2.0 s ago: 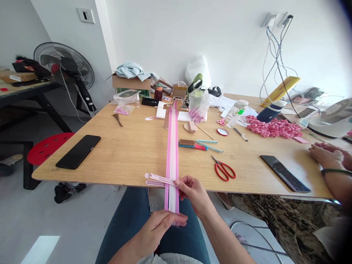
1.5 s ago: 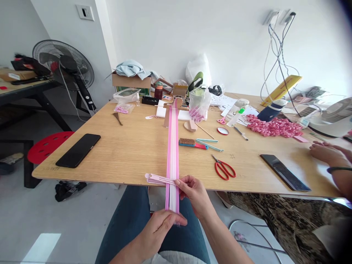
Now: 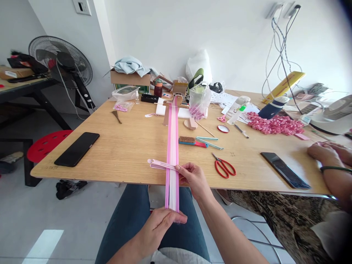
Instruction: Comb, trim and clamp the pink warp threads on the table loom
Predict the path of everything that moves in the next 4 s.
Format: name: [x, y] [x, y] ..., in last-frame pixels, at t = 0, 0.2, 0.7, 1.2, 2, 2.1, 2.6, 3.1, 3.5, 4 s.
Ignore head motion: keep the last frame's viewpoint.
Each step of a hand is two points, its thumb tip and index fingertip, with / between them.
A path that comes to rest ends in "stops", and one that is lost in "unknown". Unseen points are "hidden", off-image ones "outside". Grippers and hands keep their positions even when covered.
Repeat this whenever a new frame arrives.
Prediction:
pink plastic sealing clip: [166, 166] [166, 167] [165, 170] [161, 184] [162, 189] stops
left hand: [175, 211]/[188, 221] [175, 212]/[188, 222] [175, 211]/[188, 221] [174, 211]/[188, 221] [175, 211]/[187, 225] [175, 210]/[186, 228] [177, 212]/[188, 232] [177, 215]/[189, 237] stops
right hand: [176, 165]/[181, 170] [176, 165]/[182, 170] [175, 168]/[182, 169] [173, 182]/[171, 185] [172, 186]/[172, 186] [173, 186]/[172, 180] [172, 187]/[174, 176] [173, 188]/[173, 178] [172, 188]/[173, 179] [173, 188]/[175, 176]

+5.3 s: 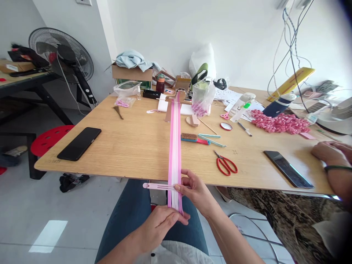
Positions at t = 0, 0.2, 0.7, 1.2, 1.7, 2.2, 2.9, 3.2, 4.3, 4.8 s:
left hand: [180, 211]/[192, 226] [178, 211]/[191, 226] [170, 215]/[180, 226] [149, 189]/[147, 197] [172, 201]/[174, 208] [141, 195]/[139, 194] [154, 180]/[153, 191] [154, 179]/[153, 191] [163, 181]/[162, 186] [162, 182]/[161, 186]
right hand: [174, 185]/[176, 173] [175, 184]/[176, 173] [175, 184]/[176, 172] [174, 183]/[176, 172] [175, 183]/[176, 172] [176, 182]/[177, 172] [175, 183]/[177, 172] [175, 182]/[177, 172] [177, 187]/[172, 190] [182, 185]/[177, 188]

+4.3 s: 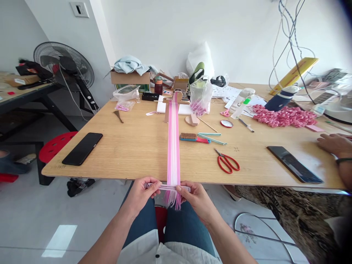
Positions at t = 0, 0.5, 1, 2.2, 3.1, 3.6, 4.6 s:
right hand: [176, 186]/[173, 190] [182, 185]/[178, 188] [179, 185]/[176, 188] [185, 183]/[176, 189] [184, 186]/[177, 189] stops

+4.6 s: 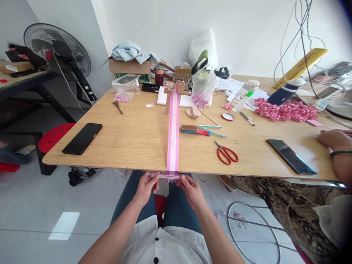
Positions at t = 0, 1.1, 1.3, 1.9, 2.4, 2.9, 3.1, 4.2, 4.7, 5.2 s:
light blue plastic sealing clip: [212, 131] [212, 131] [212, 131] [212, 131] [212, 131] [212, 131] [212, 131] [216, 144] [204, 150] [207, 146]
right hand: [182, 176]/[178, 178] [181, 176]/[179, 182] [181, 176]/[179, 182] [181, 176]/[178, 178] [181, 174]/[178, 176] [188, 186]/[185, 184] [207, 188]/[201, 186] [230, 138]/[224, 139] [209, 143]/[205, 137] [216, 152]/[216, 153]

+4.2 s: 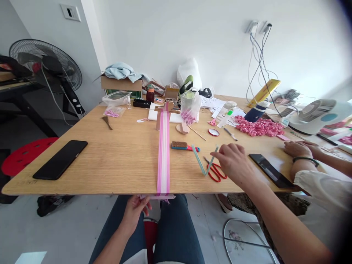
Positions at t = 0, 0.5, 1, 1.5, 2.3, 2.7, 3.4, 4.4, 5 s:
light blue plastic sealing clip: [205, 162] [194, 168] [197, 164] [184, 167] [164, 175] [163, 176] [161, 176] [160, 176] [158, 176]
right hand: [217, 156]/[212, 156] [199, 161]/[195, 154] [206, 169]/[206, 170] [196, 175]/[194, 178] [178, 177]/[174, 171] [175, 178]/[173, 175] [174, 179]/[170, 177] [169, 168]/[168, 168] [150, 174]/[147, 173]

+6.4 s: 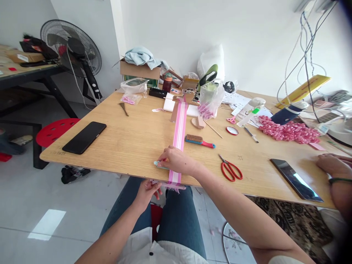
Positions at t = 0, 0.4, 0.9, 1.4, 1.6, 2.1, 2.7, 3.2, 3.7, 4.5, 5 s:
right hand: [158, 164]/[158, 163] [159, 166]/[160, 166] [159, 166]/[159, 167] [160, 168]/[159, 167] [159, 168]/[161, 169] [160, 170]/[162, 170] [159, 171]/[161, 168] [158, 170]/[160, 166] [187, 169]/[186, 164] [182, 197]/[175, 200] [185, 182]/[181, 185]

